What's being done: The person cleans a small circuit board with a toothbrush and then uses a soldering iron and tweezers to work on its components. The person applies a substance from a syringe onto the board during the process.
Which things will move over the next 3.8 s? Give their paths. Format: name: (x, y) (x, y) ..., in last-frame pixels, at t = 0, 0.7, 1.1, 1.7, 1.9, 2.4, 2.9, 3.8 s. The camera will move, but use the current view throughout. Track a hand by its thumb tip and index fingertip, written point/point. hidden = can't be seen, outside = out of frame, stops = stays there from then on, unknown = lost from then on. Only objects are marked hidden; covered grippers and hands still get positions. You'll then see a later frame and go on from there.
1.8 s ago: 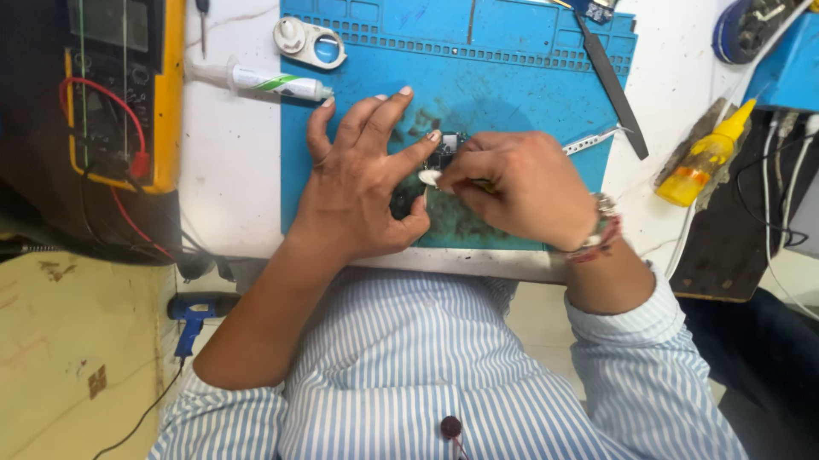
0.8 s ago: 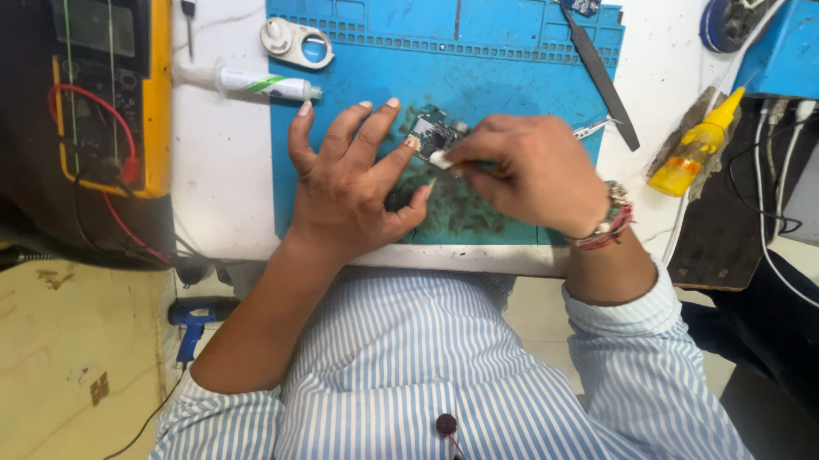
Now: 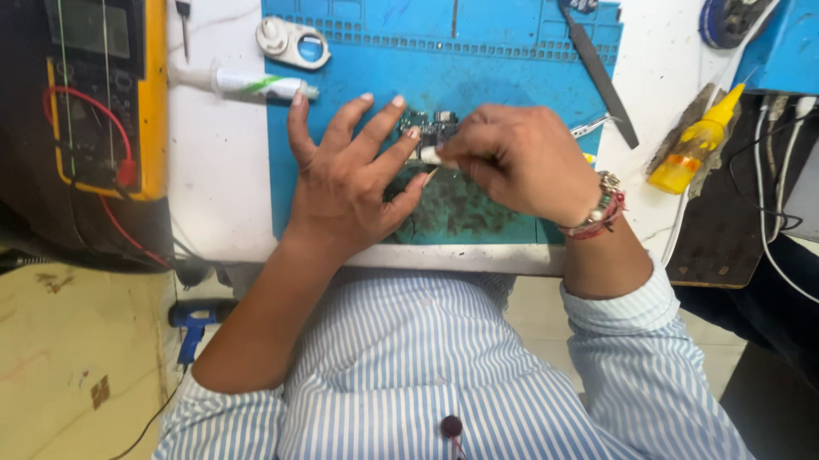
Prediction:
small green circuit board: (431, 134) (428, 132) (429, 148) (431, 148) (427, 144) (433, 166) stops
yellow and white toothbrush: (504, 158) (489, 159) (500, 152) (498, 144) (495, 145) (501, 158) (487, 163) (496, 157)
left hand: (423, 174)/(409, 136) (419, 181)/(401, 145) (431, 190)/(406, 127) (432, 179)/(413, 124) (432, 177)/(412, 123) (432, 200)/(415, 160) (435, 200)/(417, 163) (435, 202)/(420, 174)
right hand: (467, 157)/(455, 147) (453, 164)/(443, 155) (454, 147)/(452, 134) (453, 144)/(447, 133) (449, 146)/(447, 136) (455, 158)/(452, 146) (449, 163)/(443, 152) (441, 167)/(437, 153)

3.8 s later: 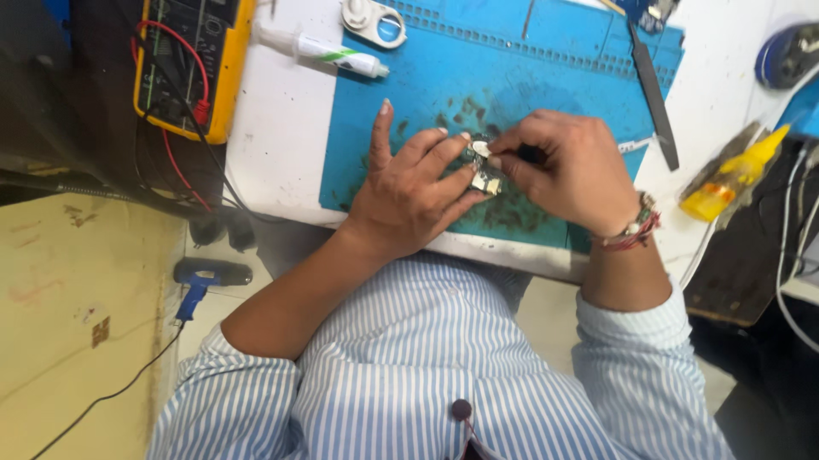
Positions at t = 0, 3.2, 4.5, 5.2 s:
small green circuit board: (481, 166) (489, 164) (486, 161) (464, 185)
yellow and white toothbrush: (550, 158) (537, 165) (558, 160) (539, 186)
left hand: (480, 195)/(470, 166) (452, 115)/(441, 48) (485, 191)/(475, 132) (460, 216)/(463, 154)
right hand: (495, 162)/(493, 147) (487, 163)/(487, 151) (504, 160)/(504, 149) (495, 191)/(486, 184)

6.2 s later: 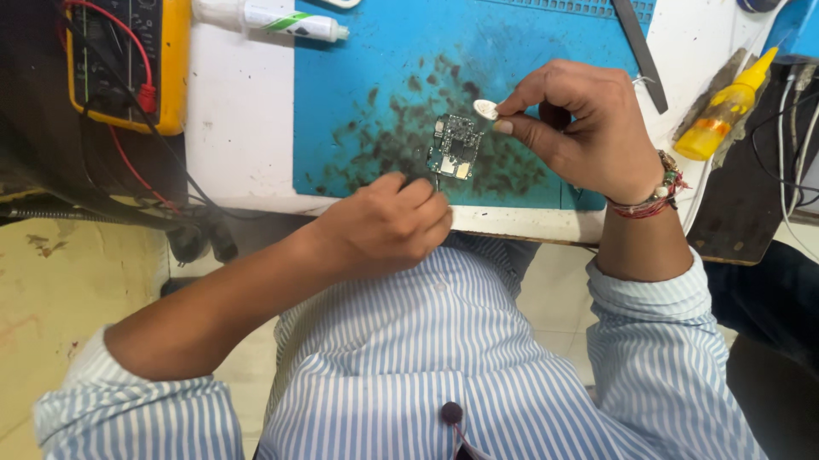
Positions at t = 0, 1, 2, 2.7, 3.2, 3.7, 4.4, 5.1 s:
small green circuit board: (454, 146) (439, 174) (447, 159) (445, 157) (443, 139) stops
yellow and white toothbrush: (558, 120) (629, 145) (572, 95) (545, 96) (540, 120) (539, 132) (563, 73) (563, 73)
left hand: (429, 225)/(430, 211) (436, 219)/(433, 143) (449, 199)/(442, 127) (455, 203)/(434, 112) (444, 182)/(432, 112) (445, 182)/(435, 115) (451, 182)/(440, 115) (446, 180)/(432, 112)
right hand: (504, 121)/(511, 108) (577, 140)/(581, 121) (511, 88)/(554, 54) (485, 100)/(481, 71) (487, 128)/(488, 114) (494, 139)/(479, 131) (600, 53)/(608, 26) (607, 48)/(637, 20)

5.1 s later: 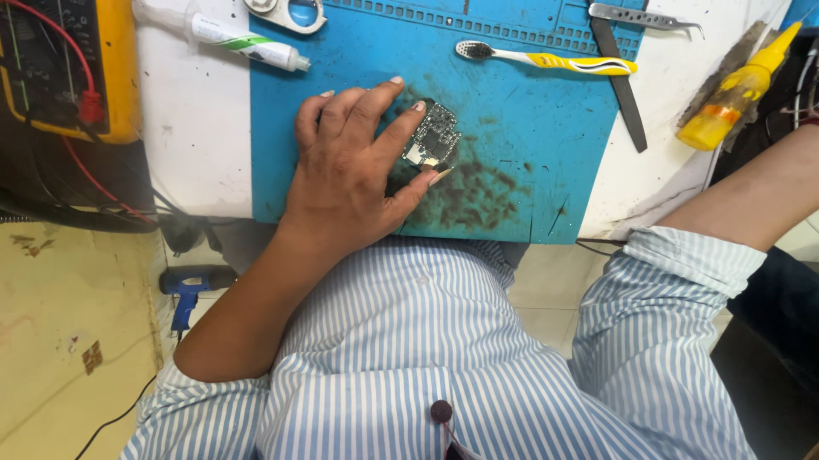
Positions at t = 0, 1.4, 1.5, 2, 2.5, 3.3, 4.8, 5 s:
small green circuit board: (431, 135) (414, 120) stops
left hand: (430, 181)/(414, 111) (421, 165)/(413, 128) stops
right hand: (594, 43)/(625, 13) (503, 142)/(525, 131) stops

